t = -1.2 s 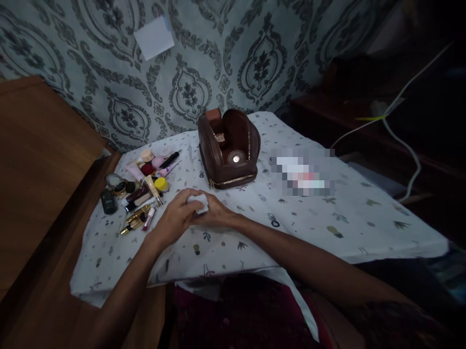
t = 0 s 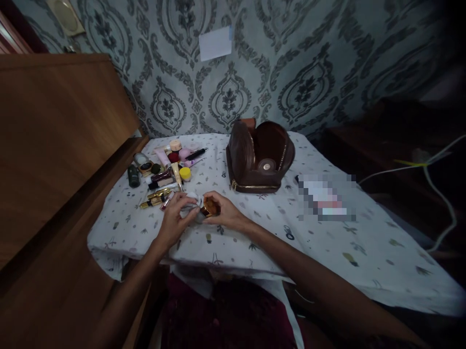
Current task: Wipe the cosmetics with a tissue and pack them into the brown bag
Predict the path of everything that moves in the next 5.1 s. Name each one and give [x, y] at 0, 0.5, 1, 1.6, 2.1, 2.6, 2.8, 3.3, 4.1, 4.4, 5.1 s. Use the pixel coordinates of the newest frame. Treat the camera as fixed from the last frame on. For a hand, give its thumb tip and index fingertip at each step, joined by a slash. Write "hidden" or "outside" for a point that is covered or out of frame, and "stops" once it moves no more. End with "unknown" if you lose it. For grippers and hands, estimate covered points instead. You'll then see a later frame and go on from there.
white tissue: [191, 207] [190, 209] [191, 205] [188, 211] [184, 209] [181, 209] [183, 208] [188, 202] [197, 205] [198, 209] [196, 213]
frosted jar with gold lid: [208, 208] [204, 207] [205, 207] [204, 208] [202, 211] [200, 204] [197, 201] [199, 207] [205, 210] stops
left hand: [196, 206]/[197, 204] [192, 211]/[192, 214] [193, 208]/[196, 201] [188, 213]/[192, 209] [189, 211]/[190, 206] [185, 210]/[187, 206] [183, 212]/[188, 207] [189, 203]/[194, 199] [196, 205]/[203, 201] [194, 213]/[201, 206] [193, 215]/[200, 208]
right hand: [201, 223]/[202, 200] [205, 217]/[202, 197] [207, 212]/[202, 196] [208, 213]/[202, 196] [209, 216]/[203, 199] [205, 207]/[203, 194] [201, 209]/[196, 191] [204, 215]/[198, 198] [206, 220]/[203, 192] [207, 218]/[202, 198] [210, 214]/[204, 200]

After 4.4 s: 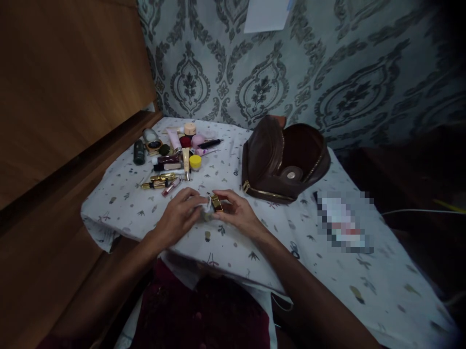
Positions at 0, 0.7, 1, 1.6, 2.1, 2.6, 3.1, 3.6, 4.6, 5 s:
white tissue: [205, 205] [202, 208] [212, 204] [201, 206] [209, 200] [206, 203] [213, 202] [217, 201] [214, 196] [205, 198]
frosted jar with gold lid: [213, 206] [215, 206] [216, 211] [214, 206] [217, 204] [216, 204] [220, 201] [224, 203] [221, 204] [221, 201]
left hand: [200, 207]/[209, 202] [198, 209]/[208, 204] [207, 205]/[217, 202] [200, 207]/[208, 203] [207, 200]/[216, 197] [203, 204]/[211, 200] [208, 207]/[219, 203] [211, 202]/[221, 198] [212, 196]/[220, 194] [204, 201]/[211, 197]
right hand: [212, 216]/[211, 193] [217, 212]/[213, 195] [215, 219]/[214, 190] [219, 212]/[214, 194] [219, 213]/[215, 190] [218, 210]/[216, 193] [221, 210]/[218, 190] [219, 212]/[217, 193] [217, 215]/[219, 192] [221, 210]/[220, 192]

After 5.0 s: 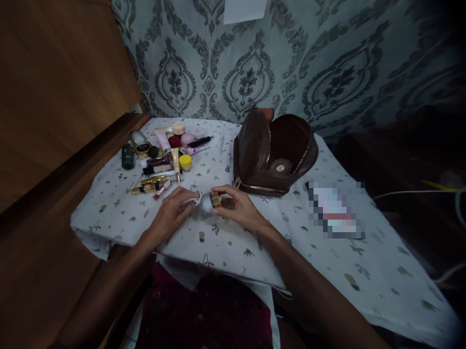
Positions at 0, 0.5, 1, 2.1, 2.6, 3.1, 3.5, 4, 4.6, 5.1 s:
white tissue: [195, 199] [206, 206] [199, 210] [189, 207] [193, 206] [206, 200] [197, 202] [205, 203] [191, 203] [204, 197]
frosted jar with gold lid: [211, 201] [213, 199] [211, 203] [205, 210] [208, 208] [213, 204] [209, 205] [214, 206] [207, 204] [213, 202]
left hand: [194, 202]/[201, 197] [199, 213]/[213, 208] [193, 214]/[204, 209] [192, 206]/[197, 202] [196, 208]/[202, 203] [200, 203]/[209, 199] [194, 206]/[201, 199] [201, 209]/[211, 202] [193, 204]/[199, 198] [199, 204]/[209, 198]

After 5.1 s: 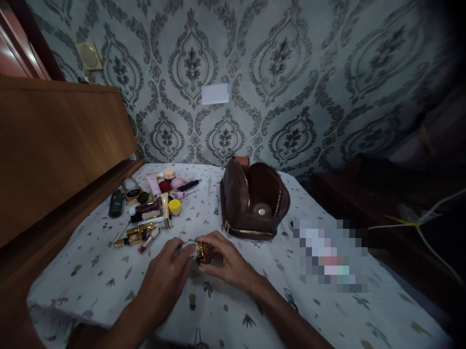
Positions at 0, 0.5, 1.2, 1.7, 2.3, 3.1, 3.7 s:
white tissue: [191, 248] [180, 249] [185, 251] [185, 254] [179, 253] [188, 254] [193, 254]
frosted jar with gold lid: [201, 253] [194, 255] [193, 262] [192, 266] [193, 260] [199, 255] [211, 240]
left hand: [186, 257]/[196, 249] [181, 249]/[186, 246] [186, 250]/[193, 248] [185, 254]/[193, 251] [183, 250]/[187, 253] [181, 264]/[196, 253] [192, 260]/[198, 269]
right hand: [198, 269]/[194, 241] [198, 268]/[194, 240] [197, 274]/[192, 246] [198, 278]/[192, 248] [199, 272]/[194, 243] [201, 260]/[197, 240] [219, 229]/[213, 245]

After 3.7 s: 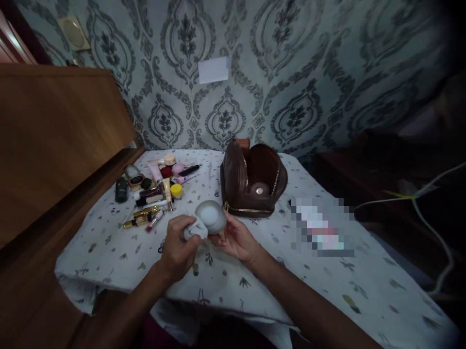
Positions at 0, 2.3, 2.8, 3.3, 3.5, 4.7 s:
white tissue: [195, 230] [206, 227] [205, 228] [205, 228] [207, 227] [200, 223]
frosted jar with gold lid: [211, 217] hidden hidden [253, 170] [253, 170] hidden
left hand: [194, 234]/[200, 241] [204, 227]/[211, 227] [203, 228]/[209, 228] [203, 228]/[209, 228] [203, 228]/[210, 228] [197, 229]/[206, 228]

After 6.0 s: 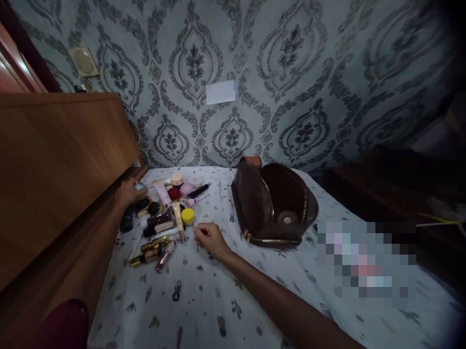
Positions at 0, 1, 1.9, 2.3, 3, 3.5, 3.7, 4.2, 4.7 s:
white tissue: hidden hidden hidden hidden hidden [205, 258] [231, 269] [212, 247] [225, 247]
frosted jar with gold lid: hidden [227, 237] [227, 244] [228, 246] [220, 250] [217, 255] [227, 262] [217, 255] [217, 256]
pink lip gloss tube: [165, 256] [163, 258] [145, 233] [137, 222] [139, 227] [141, 231] stops
right hand: [193, 228]/[198, 241] [219, 248]/[223, 230] [221, 260]/[224, 238] [221, 258]/[223, 236] [217, 276]/[218, 247] [215, 284]/[214, 237] [216, 282]/[213, 245] [219, 284]/[217, 255] [218, 279]/[219, 256]

